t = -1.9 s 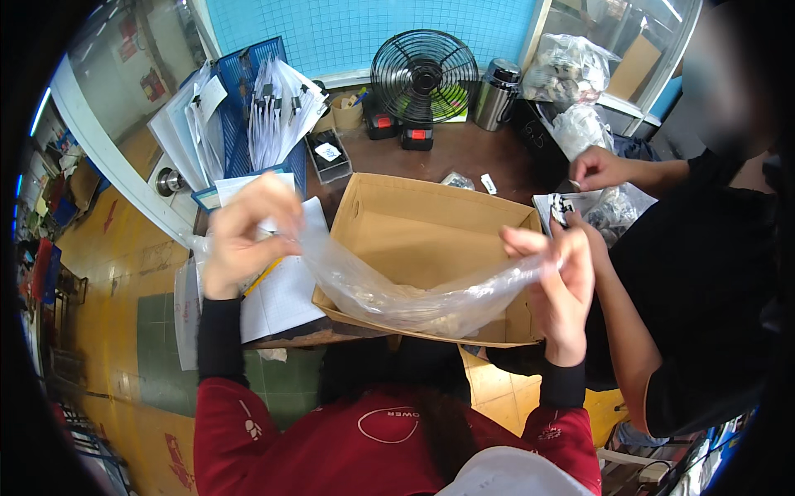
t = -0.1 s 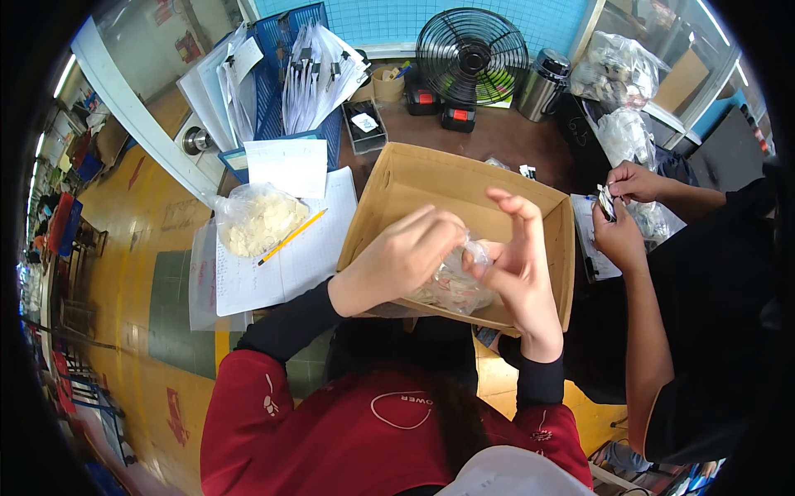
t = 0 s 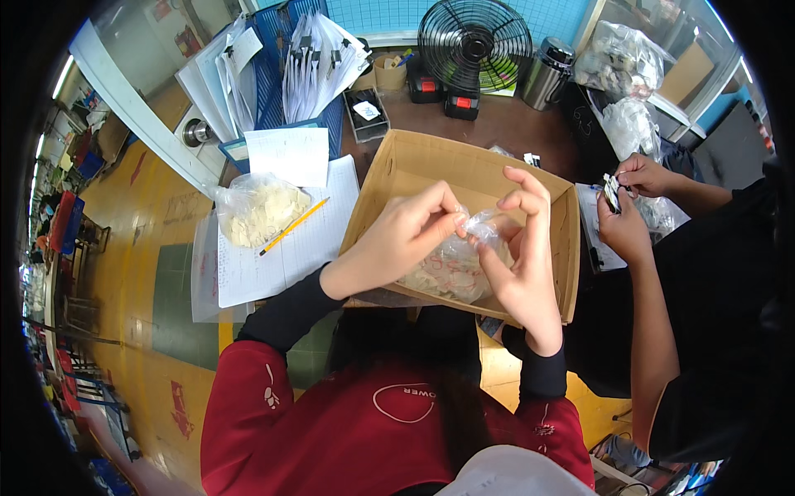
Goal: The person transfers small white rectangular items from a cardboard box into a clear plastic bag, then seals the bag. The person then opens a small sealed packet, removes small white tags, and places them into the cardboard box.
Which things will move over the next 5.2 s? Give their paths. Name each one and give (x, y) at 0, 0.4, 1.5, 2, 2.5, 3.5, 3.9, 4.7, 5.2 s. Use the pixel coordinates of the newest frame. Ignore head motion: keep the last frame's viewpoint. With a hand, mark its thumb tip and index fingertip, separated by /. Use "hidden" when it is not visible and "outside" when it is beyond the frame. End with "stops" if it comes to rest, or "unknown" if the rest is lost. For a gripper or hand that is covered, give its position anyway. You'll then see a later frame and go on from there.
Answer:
clear plastic bag of cream pieces: (455, 263) (461, 268) (449, 245) (491, 233) (281, 136) (228, 196) (169, 334) (275, 313) (275, 313)
knotted plastic bag of cream pieces: (260, 210) (260, 210) (260, 210) (260, 210) (244, 209) (198, 208) (166, 360) (257, 325) hidden
shallow cardboard box: (462, 221) (462, 221) (462, 221) (461, 236) (451, 236) (452, 236) (457, 231) (490, 263) (424, 386)
left hand: (459, 224)/(451, 226) (468, 242)/(462, 233) (413, 178)/(401, 186) (455, 248)/(464, 217) (183, 156)/(168, 135) (153, 193)/(150, 185) (114, 325)/(110, 322) (208, 324)/(211, 321) (183, 285)/(187, 276)
right hand: (489, 247)/(503, 204) (491, 237)/(503, 203) (442, 287)/(461, 303) (487, 321)/(491, 290) (494, 313)/(490, 295) (499, 307)/(493, 286) (515, 293)/(508, 270) (572, 281)/(565, 261) (515, 408)/(518, 387)

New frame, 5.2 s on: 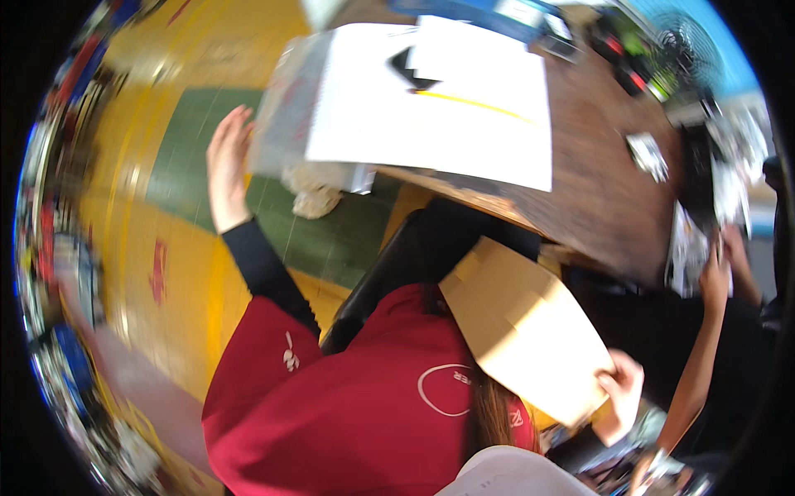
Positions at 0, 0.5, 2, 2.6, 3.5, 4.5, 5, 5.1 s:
shallow cardboard box: (528, 329) (512, 269) (531, 279) stops
small clear tag packet: hidden (645, 152) (645, 152) (645, 152) (614, 203) (620, 249) (620, 238) (618, 230)
left hand: (234, 118)/(241, 109) (262, 94)/(268, 81) (537, 236)/(549, 230) (539, 232)/(551, 227) (605, 212)/(587, 154) (615, 261)/(614, 227) (609, 227)/(593, 197) (607, 219)/(590, 185)
right hand: (596, 375)/(602, 357) (506, 336)/(503, 323) (632, 77)/(646, 66) (632, 85)/(643, 74) (612, 239)/(633, 215) (630, 240)/(621, 237) (656, 235)/(646, 238) (654, 234)/(642, 235)

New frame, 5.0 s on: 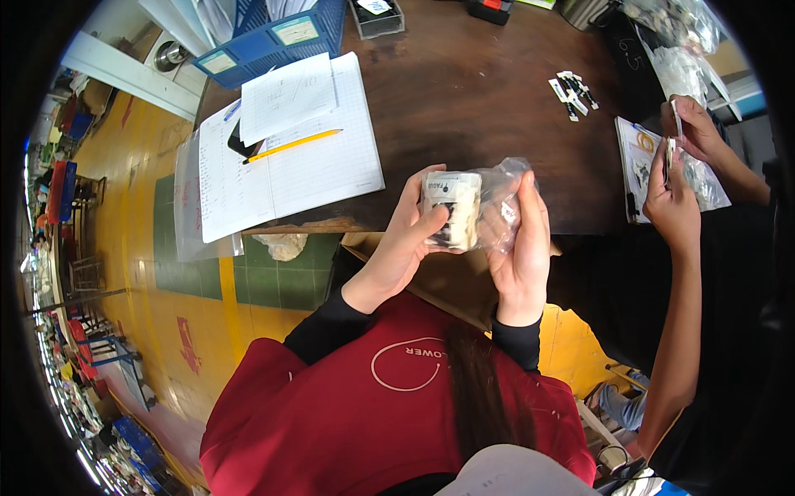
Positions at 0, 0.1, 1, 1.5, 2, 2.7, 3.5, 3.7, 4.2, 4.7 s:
small clear tag packet: (472, 208) (465, 201) (400, 167) (414, 168) (275, 178) (230, 151) (406, 129) (400, 126) (425, 141) (431, 129)
small cluster of black-and-white tags: (573, 94) (573, 94) (590, 84) (599, 105) stops
open grid notebook: (289, 151) (289, 151) (289, 151) (289, 151) (287, 153) (279, 159) (266, 148) stops
left hand: (445, 204)/(444, 170) (442, 195)/(427, 160) (361, 163)/(351, 138) (365, 177)/(348, 153) (243, 189)/(235, 183) (208, 167)/(208, 160) (353, 109)/(355, 97) (377, 91)/(378, 82) (432, 113)/(428, 96) (407, 120)/(425, 110)
right hand: (538, 180)/(519, 192) (534, 181)/(512, 191) (604, 73)/(585, 62) (544, 95)/(538, 84) (380, 179)/(383, 132) (360, 203)/(371, 152) (452, 145)/(455, 126) (448, 153)/(460, 123) (411, 155)/(438, 100) (408, 139)/(435, 81)

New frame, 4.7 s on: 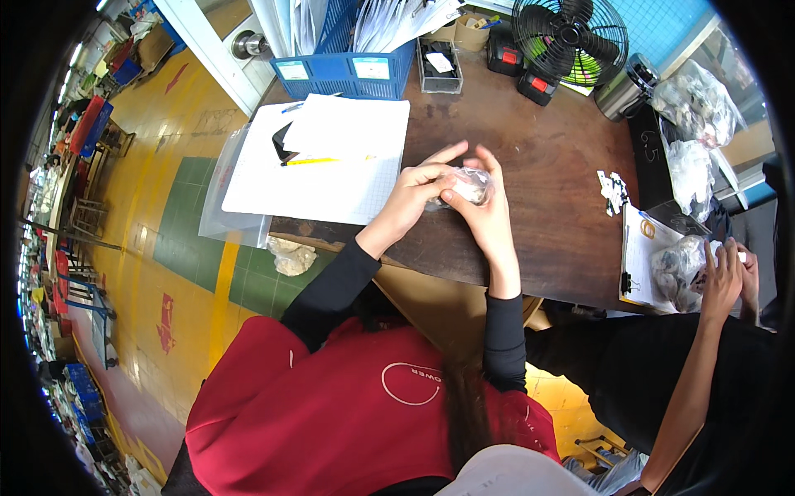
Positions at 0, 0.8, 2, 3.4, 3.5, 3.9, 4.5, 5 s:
left hand: (450, 175)/(465, 170) (446, 185)/(449, 187) (459, 214)/(450, 213) (443, 205)/(441, 204) (443, 204)/(441, 205) (445, 202)/(442, 205) (448, 200)/(440, 183) (438, 192)/(425, 182)
right hand: (446, 192)/(479, 147) (508, 162)/(494, 162) (460, 205)/(460, 211) (457, 209)/(460, 210) (460, 208)/(461, 209) (475, 209)/(472, 209) (456, 208)/(459, 206) (463, 212)/(467, 216)

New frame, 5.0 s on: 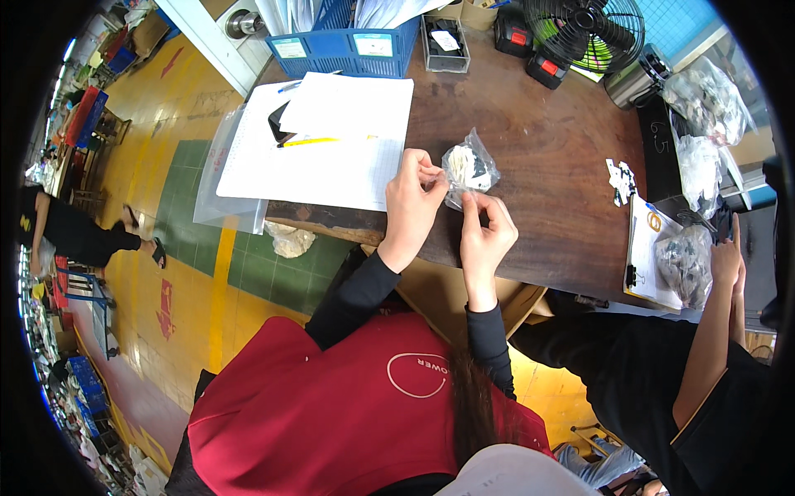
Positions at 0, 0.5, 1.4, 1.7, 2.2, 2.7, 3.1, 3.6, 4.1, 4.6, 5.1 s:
small clear tag packet: (468, 169) (469, 172) (469, 178) (471, 182) (478, 190) (476, 203) (467, 187) (457, 187) (456, 190) (463, 189) (476, 184)
left hand: (443, 175)/(430, 164) (450, 188)/(443, 165) (453, 188)/(448, 183) (458, 205)/(455, 190) (466, 179)/(466, 162) (467, 191)/(470, 184) (458, 179)/(461, 173) (444, 173)/(446, 170) (449, 178)/(446, 176) (444, 184)/(436, 158) (470, 173)/(479, 156)
right hand: (469, 197)/(473, 201) (459, 194)/(464, 189) (469, 201)/(473, 190) (496, 198)/(497, 191) (494, 196)/(498, 182) (478, 201)/(490, 187) (475, 203)/(477, 191) (475, 200)/(477, 184) (478, 199)/(480, 187) (485, 195)/(492, 178) (506, 203)/(520, 162)

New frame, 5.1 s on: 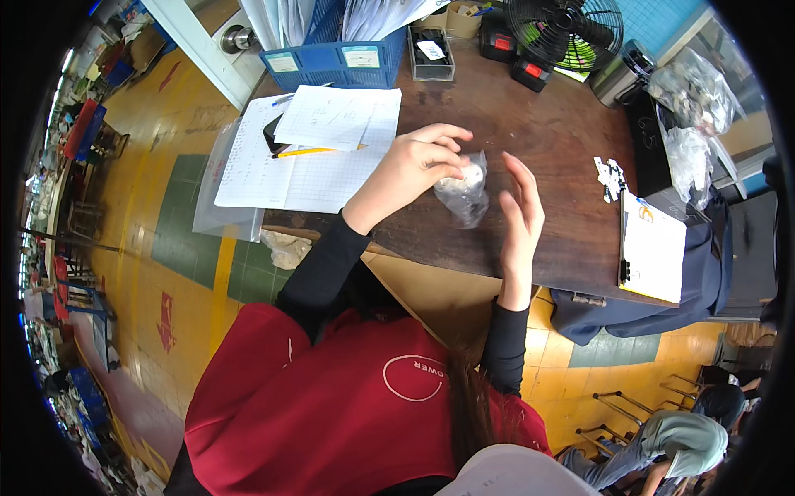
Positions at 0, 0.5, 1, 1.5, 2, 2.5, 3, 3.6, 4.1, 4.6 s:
shallow cardboard box: (445, 295) (445, 295) (445, 295) (445, 295) (445, 295) (445, 295) (441, 296) (421, 295) (417, 291) (413, 284)
small clear tag packet: (463, 187) (455, 194) (480, 170) (448, 151) (420, 106) (457, 172) (651, 207) (641, 215) stops
left hand: (457, 176)/(465, 159) (459, 159)/(475, 159) (488, 164)/(497, 154) (463, 96)/(468, 96) (413, 67)/(410, 38) (427, 123)/(456, 105) (366, 312)/(384, 287) (377, 330)/(371, 322) (400, 338)/(399, 335) (375, 327)/(378, 319)
right hand: (493, 203)/(505, 163) (475, 178)/(476, 164) (464, 188)/(470, 170) (470, 196)/(478, 180) (467, 198)/(482, 175) (488, 206)/(503, 186) (648, 244)/(650, 235) (641, 257)/(654, 249) (459, 210)/(482, 168) (621, 230)/(636, 229)

